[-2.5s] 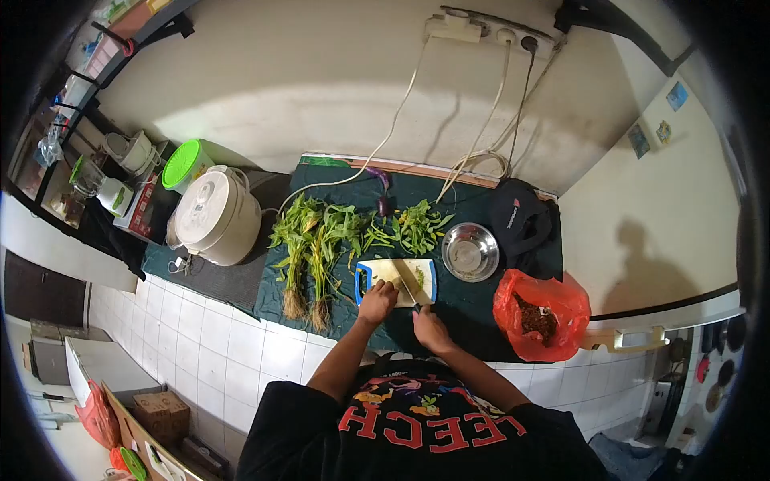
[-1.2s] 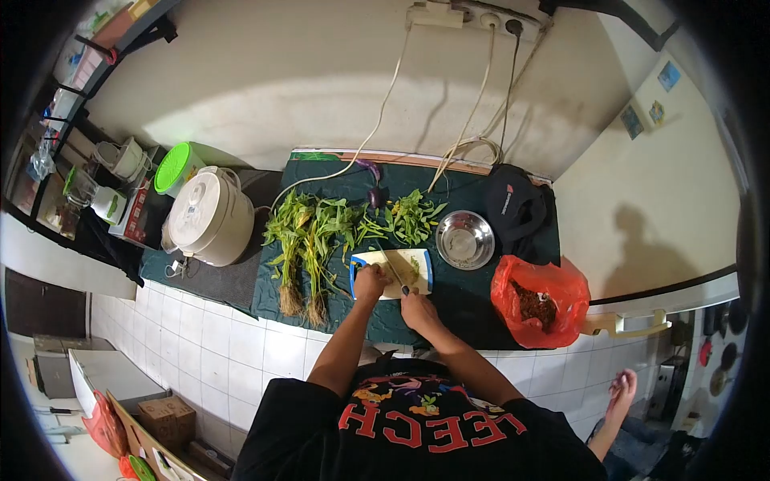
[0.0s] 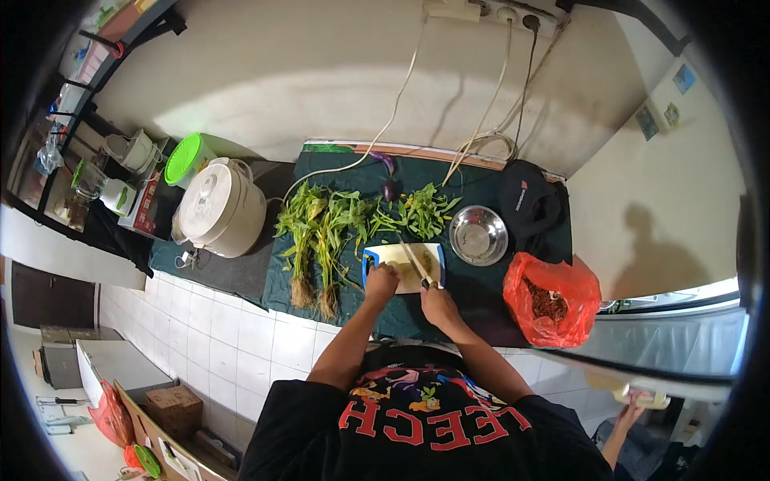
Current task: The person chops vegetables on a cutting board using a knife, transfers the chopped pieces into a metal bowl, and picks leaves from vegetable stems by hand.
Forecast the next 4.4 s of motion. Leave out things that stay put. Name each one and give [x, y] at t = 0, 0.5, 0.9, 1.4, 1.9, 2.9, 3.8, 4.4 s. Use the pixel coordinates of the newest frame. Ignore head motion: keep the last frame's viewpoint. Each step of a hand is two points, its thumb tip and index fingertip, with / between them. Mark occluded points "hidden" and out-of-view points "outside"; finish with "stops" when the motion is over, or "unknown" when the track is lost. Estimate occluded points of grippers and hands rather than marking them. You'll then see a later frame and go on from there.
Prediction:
kitchen knife with dark handle: [415, 263] [420, 280] [427, 275] [427, 273] [426, 284] [441, 265] [410, 269] [468, 245]
white and blue cutting board: [404, 268] [404, 268] [404, 268] [404, 268] [404, 268] [406, 277] [398, 278] [429, 256]
left hand: [396, 276]/[393, 272] [378, 256]/[379, 253] [385, 231]/[388, 226] [388, 231]/[390, 224] [408, 230]/[411, 229] [373, 281]/[357, 277] [359, 292]/[347, 290] [399, 266]/[385, 262]
right hand: [422, 288]/[432, 290] [437, 306]/[445, 308] [447, 302]/[455, 301] [455, 296]/[462, 297] [450, 306]/[457, 302] [461, 282]/[467, 275] [443, 293]/[452, 292] [476, 278]/[480, 275]

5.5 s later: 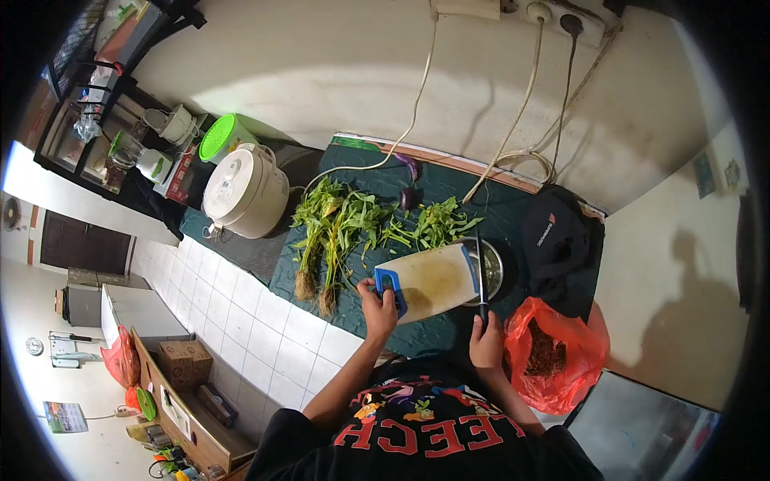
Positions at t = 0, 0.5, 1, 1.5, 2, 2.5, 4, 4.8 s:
kitchen knife with dark handle: [481, 274] [469, 282] [441, 285] [438, 286] [444, 298] [418, 295] [392, 274] [393, 279]
white and blue cutting board: [428, 283] [398, 293] [405, 288] stops
short green vegetable stem: hidden hidden hidden hidden [416, 228] [402, 249] [401, 281] [404, 301]
left hand: [387, 290]/[374, 283] [354, 292]/[345, 283] [366, 282]/[359, 271] [414, 244]/[413, 238] [417, 233]/[415, 228] [401, 251]/[403, 247] [395, 277]/[405, 275] [399, 298]/[405, 290]
right hand: [479, 317]/[488, 312] [470, 321]/[477, 318] [454, 327]/[462, 325] [454, 330]/[461, 328] [457, 334]/[465, 327] [435, 322]/[439, 311] [409, 292]/[406, 276] [417, 302]/[405, 296]

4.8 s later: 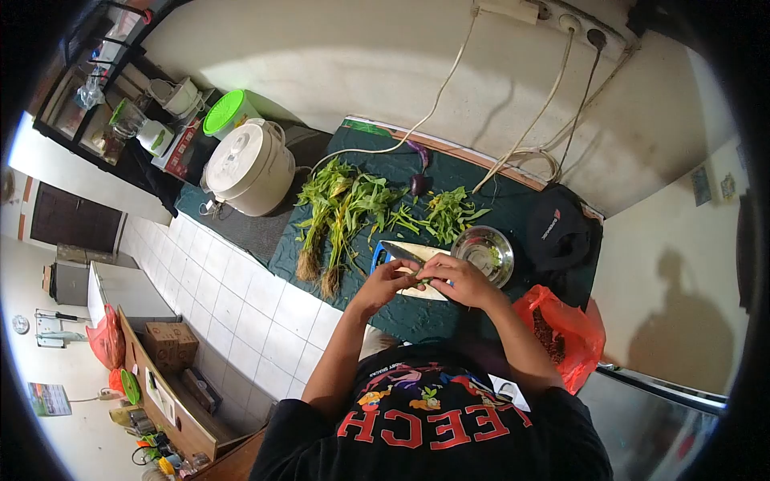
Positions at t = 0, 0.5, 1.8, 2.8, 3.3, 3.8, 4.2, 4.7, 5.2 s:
kitchen knife with dark handle: [411, 257] [412, 261] [408, 261] [410, 265] [410, 265] [408, 264] [409, 269] [421, 271] [426, 266]
left hand: [415, 277]/[419, 270] [414, 289]/[416, 279] [410, 283]/[413, 274] [416, 287]/[417, 278] [419, 284]/[422, 280] [414, 283]/[416, 279] [417, 296]/[416, 290] [411, 289]/[412, 285] [416, 280]/[418, 275]
right hand: [434, 281]/[423, 274] [431, 281]/[428, 273] [426, 280]/[428, 267] [433, 281]/[434, 280] [429, 276]/[435, 278] [429, 287]/[424, 277] [427, 296]/[424, 289] [442, 311]/[448, 308] [443, 303]/[452, 295]

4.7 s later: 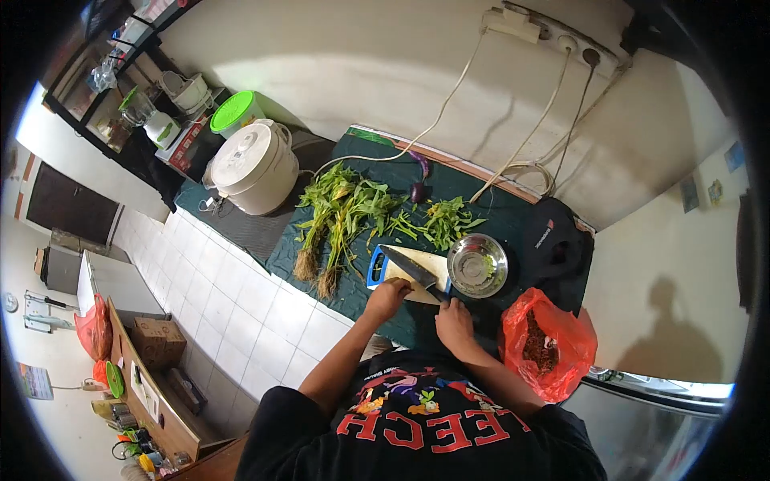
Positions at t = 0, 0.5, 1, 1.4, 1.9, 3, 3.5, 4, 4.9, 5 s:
short green vegetable stem: [407, 286] [414, 278] [418, 275] [415, 273] [414, 275] [411, 279] stops
right hand: [438, 313]/[443, 310] [439, 306]/[447, 298] [431, 302]/[439, 305] [428, 310]/[437, 314] [428, 306]/[437, 309] [421, 303]/[432, 305] stops

